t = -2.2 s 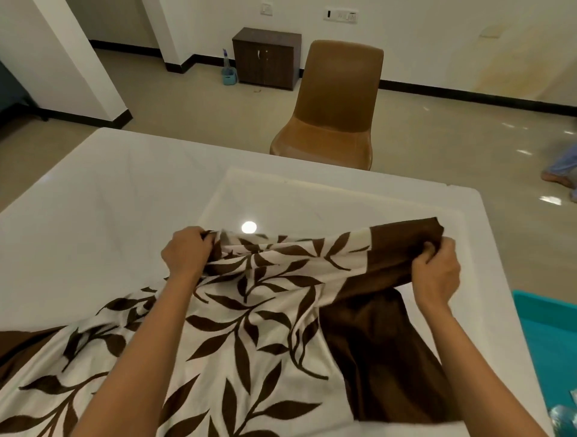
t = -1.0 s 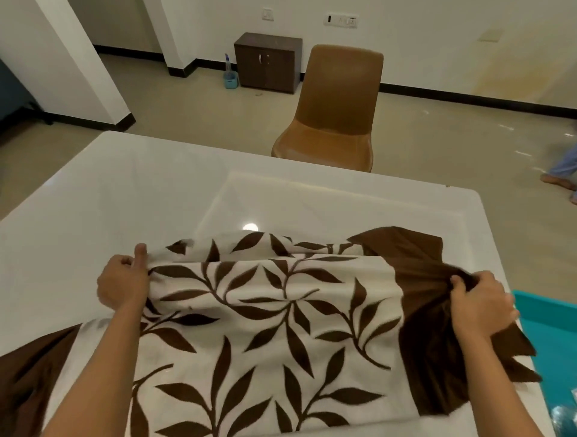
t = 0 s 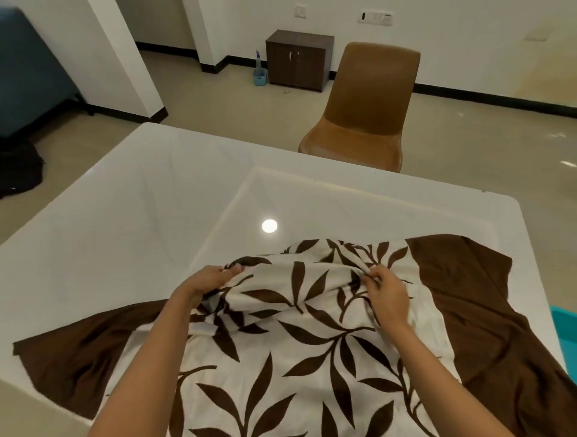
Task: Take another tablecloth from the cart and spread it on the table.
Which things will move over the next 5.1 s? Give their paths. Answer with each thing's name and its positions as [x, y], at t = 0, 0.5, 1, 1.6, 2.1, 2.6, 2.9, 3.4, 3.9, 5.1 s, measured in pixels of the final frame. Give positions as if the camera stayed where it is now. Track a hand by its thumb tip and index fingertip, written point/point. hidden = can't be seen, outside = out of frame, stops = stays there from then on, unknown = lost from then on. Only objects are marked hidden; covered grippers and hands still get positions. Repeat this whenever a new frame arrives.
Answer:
brown and white leaf-patterned tablecloth: [302, 347] [326, 332] [320, 343] [308, 308] [297, 314] [290, 321] [286, 323] [285, 337] [298, 313] [330, 299]
left hand: [245, 265]/[237, 281] [195, 247]/[182, 261] [226, 262]/[218, 267] [158, 279]/[126, 283] [168, 292]/[123, 289] [233, 290]/[203, 259] [206, 318]/[173, 289] [277, 272]/[271, 245] [237, 256]/[216, 243] [224, 274]/[214, 258]
right hand: [364, 275]/[365, 279] [433, 324]/[441, 317] [346, 266]/[350, 256] [346, 243]/[367, 215] [303, 325]/[317, 264] [292, 283]/[296, 278] [318, 238]/[345, 221] [292, 317]/[304, 285] [307, 261]/[312, 233] [369, 306]/[398, 287]

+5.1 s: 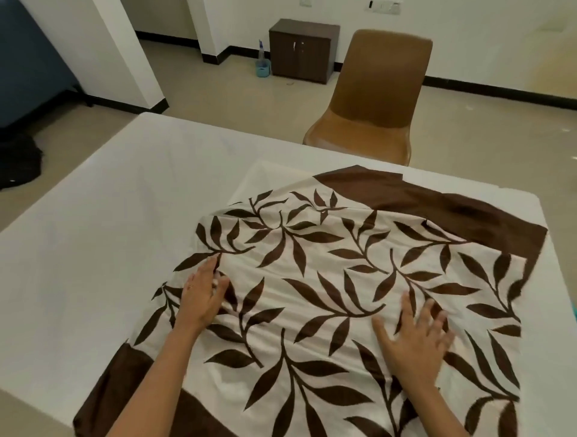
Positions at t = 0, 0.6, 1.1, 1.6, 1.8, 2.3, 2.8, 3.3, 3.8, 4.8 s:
brown and white leaf-patterned tablecloth: [338, 302] [363, 306] [398, 311] [418, 310] [422, 311] [404, 312] [395, 312] [341, 299] [306, 281] [294, 283]
left hand: [226, 273]/[215, 256] [225, 268]/[217, 272] [344, 352]/[346, 323] [352, 338]/[333, 302] [346, 335]/[347, 314] [274, 247]/[283, 249] [227, 235]/[248, 287] [58, 224]/[49, 203] [227, 289]/[210, 257] [265, 269]/[262, 265]
right hand: [380, 310]/[411, 290] [381, 310]/[397, 288] [311, 272]/[325, 268] [360, 285]/[388, 277] [381, 288]/[390, 285] [296, 259]/[283, 251] [284, 289]/[277, 269] [293, 305]/[298, 278] [315, 327]/[342, 290] [393, 306]/[403, 299]

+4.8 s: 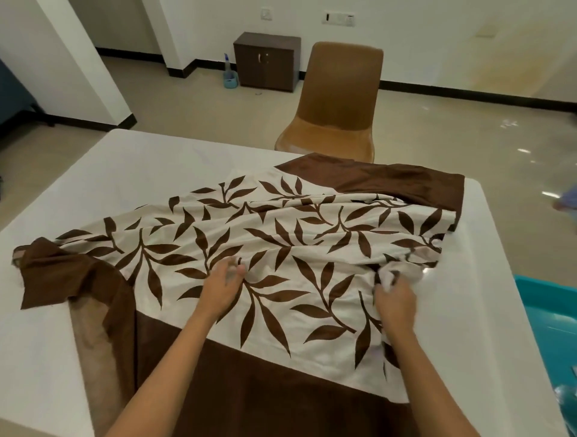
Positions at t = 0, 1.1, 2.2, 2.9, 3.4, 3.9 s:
brown and white leaf-patterned tablecloth: [275, 275] [258, 285] [289, 291] [316, 277] [323, 266] [343, 255]
left hand: [247, 264]/[244, 263] [191, 288]/[172, 272] [205, 248]/[181, 243] [254, 219]/[226, 206] [291, 221]/[273, 202] [347, 236]/[333, 210]
right hand: [364, 286]/[372, 278] [430, 312]/[431, 317] [420, 263]/[448, 257] [457, 235]/[465, 238] [414, 240]/[424, 222] [430, 237]/[441, 216]

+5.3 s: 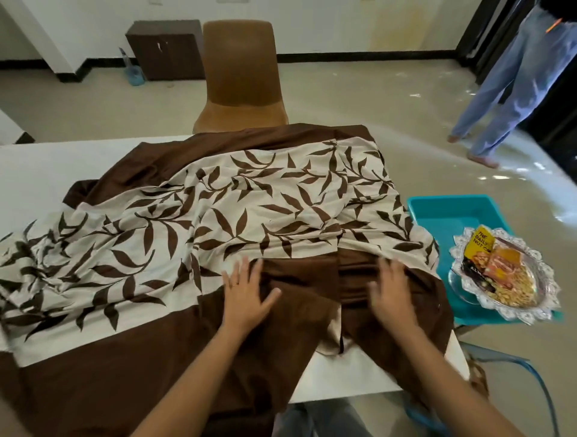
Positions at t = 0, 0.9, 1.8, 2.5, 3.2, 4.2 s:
brown and white leaf-patterned tablecloth: [234, 239] [229, 265] [172, 273] [139, 279] [33, 299] [62, 259]
left hand: [279, 290]/[261, 260] [295, 374]/[276, 326] [88, 366]/[82, 351] outside outside outside
right hand: [375, 284]/[387, 259] [375, 343]/[385, 308] [261, 331]/[278, 307] [125, 346]/[152, 318] outside/[59, 307] [15, 258]/[47, 234]

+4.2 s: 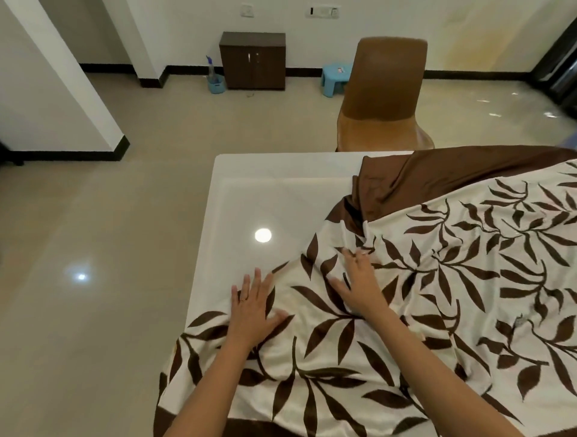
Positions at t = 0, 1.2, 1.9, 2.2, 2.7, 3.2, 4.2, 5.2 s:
brown and white leaf-patterned tablecloth: [437, 284] [490, 327] [438, 284] [411, 272] [397, 273] [379, 265] [382, 257] [400, 277]
left hand: [287, 308]/[263, 270] [331, 315]/[332, 288] [232, 239]/[227, 223] [231, 256]/[219, 239] [239, 227]/[231, 207] [239, 221]/[231, 198] [232, 221]/[221, 196] [239, 329]/[236, 290]
right hand: [331, 276]/[345, 252] [374, 272]/[409, 272] [336, 149]/[335, 147] [337, 237]/[344, 240] [296, 238]/[317, 217] [302, 252]/[327, 234] [268, 266]/[296, 246] [316, 405]/[348, 366]

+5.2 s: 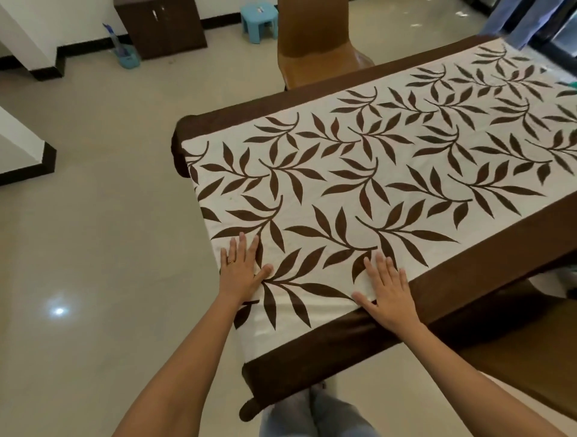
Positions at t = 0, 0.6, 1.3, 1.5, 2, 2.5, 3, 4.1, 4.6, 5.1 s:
brown and white leaf-patterned tablecloth: [383, 185] [388, 181] [404, 182] stops
left hand: [271, 263]/[254, 235] [272, 283]/[259, 254] [198, 223]/[201, 197] [197, 200]/[198, 177] [212, 137]/[219, 118] [201, 125]/[213, 111] [237, 90]/[254, 80] [358, 70]/[375, 70] [402, 72]/[421, 71] [453, 65]/[469, 64]
right hand: [355, 293]/[369, 258] [377, 299]/[401, 273] [277, 261]/[306, 246] [263, 257]/[294, 245] [244, 189]/[279, 188] [265, 163]/[294, 178] [239, 110]/[261, 109] [346, 83]/[362, 91] [384, 73]/[402, 79] [405, 73]/[422, 82]

